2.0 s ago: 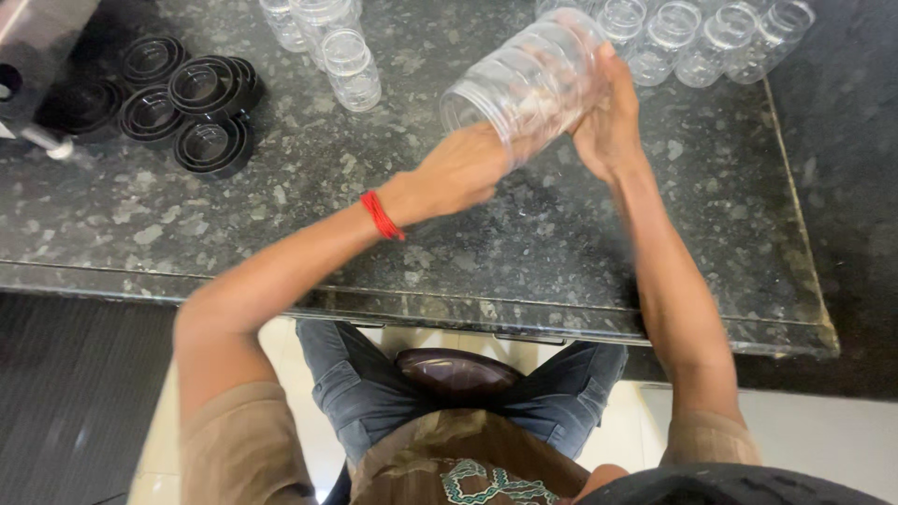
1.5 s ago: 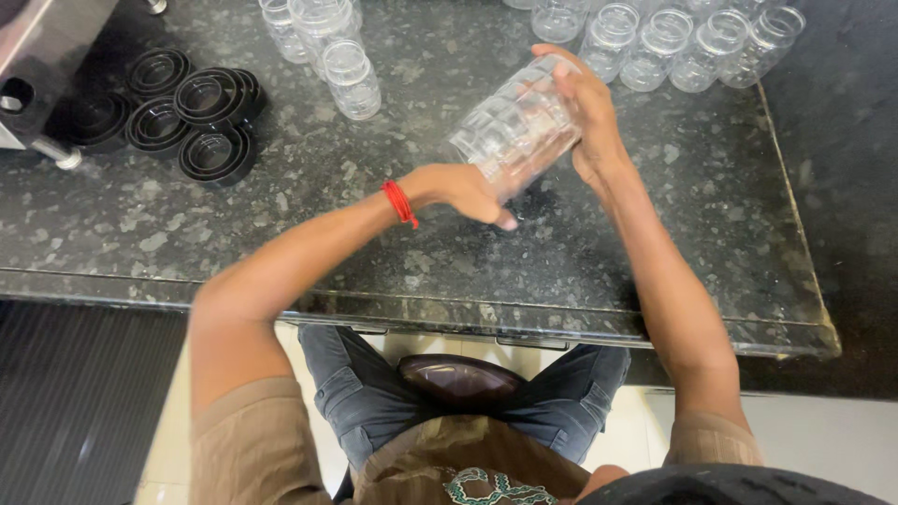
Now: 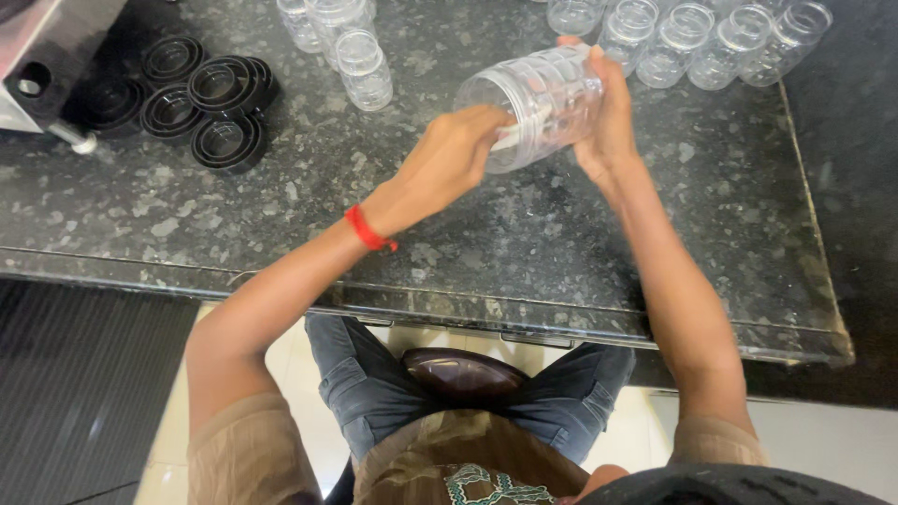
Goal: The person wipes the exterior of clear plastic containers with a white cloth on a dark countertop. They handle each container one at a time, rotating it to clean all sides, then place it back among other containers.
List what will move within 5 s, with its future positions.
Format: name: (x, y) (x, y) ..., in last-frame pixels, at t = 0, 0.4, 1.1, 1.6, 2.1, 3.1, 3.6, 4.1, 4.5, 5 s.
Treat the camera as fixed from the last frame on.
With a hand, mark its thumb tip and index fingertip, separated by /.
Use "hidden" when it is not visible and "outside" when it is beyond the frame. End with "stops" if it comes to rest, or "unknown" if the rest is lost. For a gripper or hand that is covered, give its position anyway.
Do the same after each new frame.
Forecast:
large clear plastic jar: (530, 107) (496, 129) (506, 128) (502, 134) (493, 132) (511, 133) (577, 93) (561, 101) (530, 114) (537, 112)
white cloth: (511, 133) (522, 136) (542, 127) (537, 131) (537, 110) (550, 139) (533, 112) (516, 146) (521, 133) (522, 116)
left hand: (489, 144)/(509, 124) (531, 127)/(534, 108) (534, 136)/(558, 115) (531, 152)/(551, 135) (536, 118)/(537, 99) (536, 155)/(552, 130) (491, 122)/(512, 110) (514, 157)/(525, 122) (494, 182)/(526, 148) (511, 175)/(562, 130)
right hand: (597, 49)/(561, 39) (561, 74)/(527, 71) (568, 75)/(534, 70) (557, 84)/(532, 75) (553, 81)/(521, 71) (563, 78)/(542, 60) (651, 53)/(620, 39) (630, 56)/(606, 43) (587, 66)/(565, 55) (595, 64)/(575, 41)

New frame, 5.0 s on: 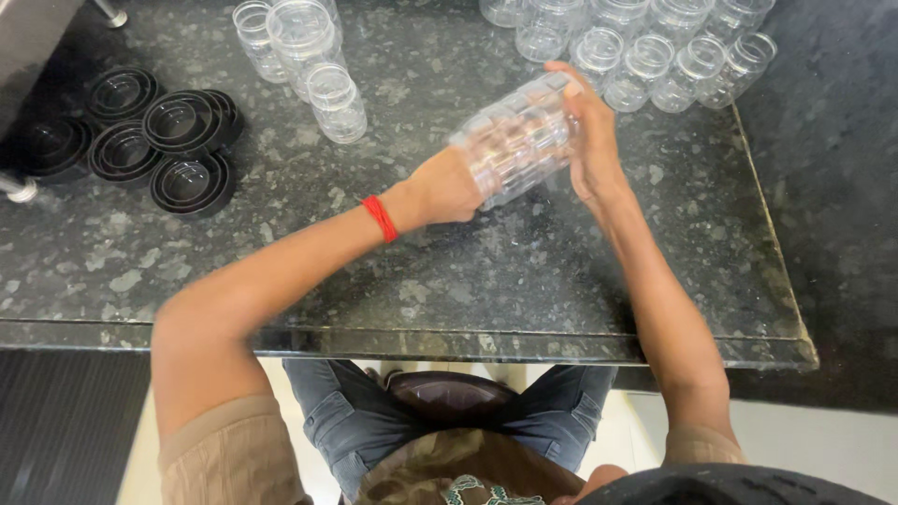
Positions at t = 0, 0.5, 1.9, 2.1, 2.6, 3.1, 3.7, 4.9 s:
large clear plastic jar: (515, 139) (522, 134) (502, 127) (498, 149) (512, 144) (539, 75) (519, 84) (523, 86)
white cloth: (500, 143) (522, 137) (507, 123) (501, 166) (517, 141) (482, 59) (477, 17) (451, 72)
left hand: (492, 200)/(540, 156) (487, 175)/(543, 149) (493, 196)/(526, 132) (505, 246)/(523, 179) (483, 182)/(542, 153) (519, 143)/(514, 106) (451, 31)/(462, 7) (495, 82)/(470, 22)
right hand: (570, 95)/(547, 70) (591, 85)/(546, 76) (558, 100)/(551, 55) (548, 101)/(517, 71) (561, 103)/(539, 71) (604, 74)/(546, 62) (530, 117)/(543, 69) (553, 100)/(558, 55)

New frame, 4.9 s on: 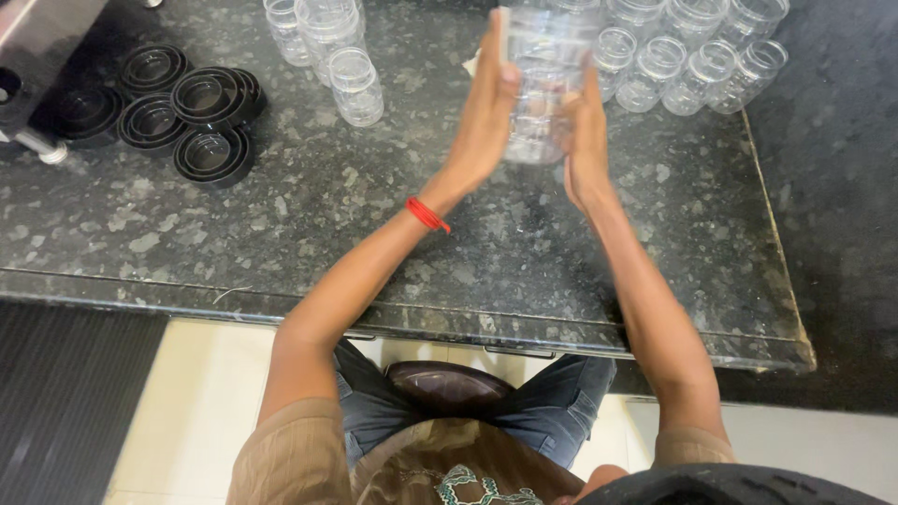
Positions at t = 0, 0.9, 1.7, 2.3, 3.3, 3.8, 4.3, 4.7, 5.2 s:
large clear plastic jar: (543, 81) (588, 87) (586, 83) (569, 78) (478, 8) outside outside stops
white cloth: (474, 63) (531, 79) (542, 84) (497, 101) hidden hidden hidden (434, 142) (436, 150)
left hand: (516, 75)/(496, 17) (559, 146)/(555, 88) (560, 152)/(568, 92) (523, 80)/(508, 61) outside unknown
right hand: (571, 96)/(579, 55) (633, 91)/(582, 73) (644, 74)/(576, 59) (568, 94)/(624, 61) (497, 150)/(508, 116) (496, 153)/(504, 122) (498, 153)/(503, 127) (491, 128)/(490, 108) (398, 13)/outside

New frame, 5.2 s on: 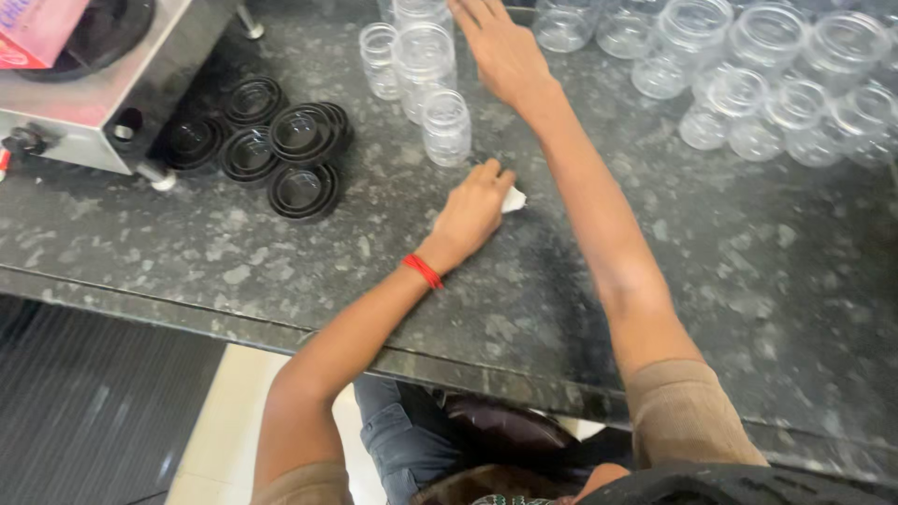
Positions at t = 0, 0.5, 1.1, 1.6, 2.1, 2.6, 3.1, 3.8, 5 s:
white cloth: (512, 199) (513, 200) (502, 187) (615, 153) (610, 157) (640, 178) (637, 176) (623, 117) (629, 131)
medium clear plastic jar: (422, 14) (451, 16) (653, 139) (642, 182) (624, 198) (637, 201) (644, 180) (658, 167) (666, 179)
left hand: (494, 199)/(507, 182) (494, 201)/(509, 184) (503, 161)/(493, 162) (591, 179)/(616, 135) (626, 202)/(630, 152) (646, 233)/(665, 184) (636, 215)/(655, 166) (650, 159)/(665, 118) (651, 169)/(677, 141)
right hand: (486, 57)/(455, 6) (462, 46)/(457, 22) (704, 125)/(674, 121) (670, 176)/(642, 168) (660, 192)/(618, 176) (668, 197)/(638, 179) (670, 186)/(640, 166) (671, 161)/(643, 144) (631, 217)/(625, 190)

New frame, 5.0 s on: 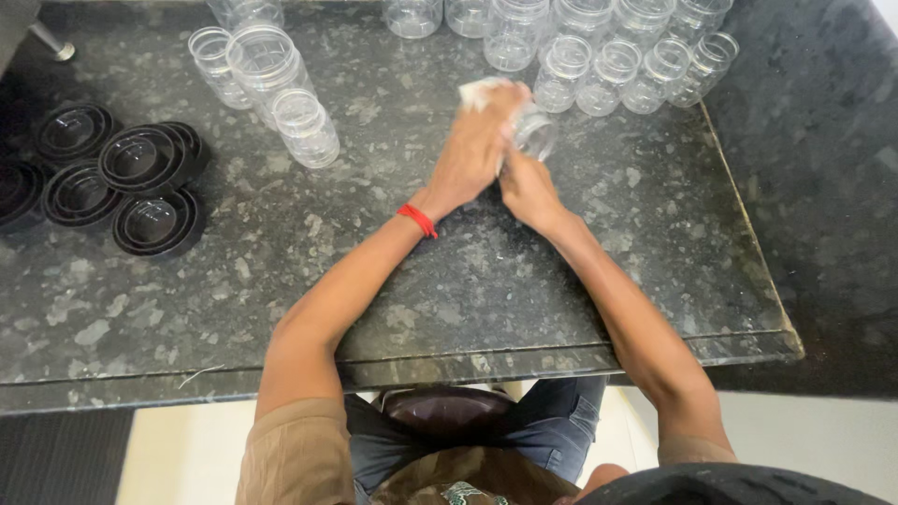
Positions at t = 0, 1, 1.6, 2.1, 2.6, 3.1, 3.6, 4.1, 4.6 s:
white cloth: (480, 95) (505, 109) (490, 102) (495, 116) (479, 116) (474, 130) (469, 142) (478, 135) (478, 138)
medium clear plastic jar: (528, 135) (526, 135) (528, 143) (539, 145) (528, 138) (525, 146) (522, 162) (529, 149) (523, 159)
left hand: (505, 126)/(522, 98) (523, 147)/(544, 112) (525, 106)/(524, 108) (540, 128)/(538, 103) (509, 92)/(512, 112) (516, 122)/(505, 92) (520, 143)/(505, 93) (522, 160)/(508, 102) (526, 174)/(517, 119)
right hand: (508, 175)/(497, 151) (555, 113)/(527, 106) (545, 115)/(527, 147) (559, 113)/(538, 145) (572, 106)/(559, 96) (563, 115)/(545, 106) (544, 125)/(537, 116) (555, 119)/(535, 108) (542, 119)/(513, 99)

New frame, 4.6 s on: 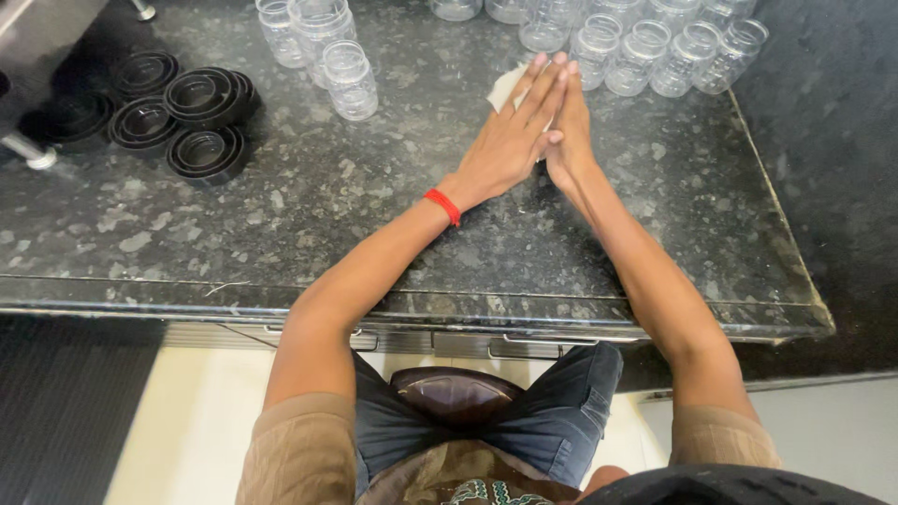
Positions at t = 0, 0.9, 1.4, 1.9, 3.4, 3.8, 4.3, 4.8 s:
white cloth: (509, 87) (513, 91) (510, 73) (505, 66) (519, 120) (521, 116) (521, 78) (523, 87)
medium clear plastic jar: (550, 112) (535, 102) (534, 102) (530, 105) (544, 112) (542, 113) (538, 69) (544, 67)
left hand: (553, 126)/(549, 69) (510, 78)/(506, 55) (513, 76)/(500, 44) (506, 72)/(492, 40) (524, 121)/(510, 75) (529, 119)/(514, 72) (518, 68)/(510, 30) (523, 71)/(525, 28)
right hand: (573, 69)/(544, 58) (564, 85)/(553, 69) (550, 86)/(548, 71) (555, 85)/(533, 74) (544, 109)/(553, 95) (545, 104)/(554, 90) (555, 62)/(546, 57) (548, 64)/(550, 49)

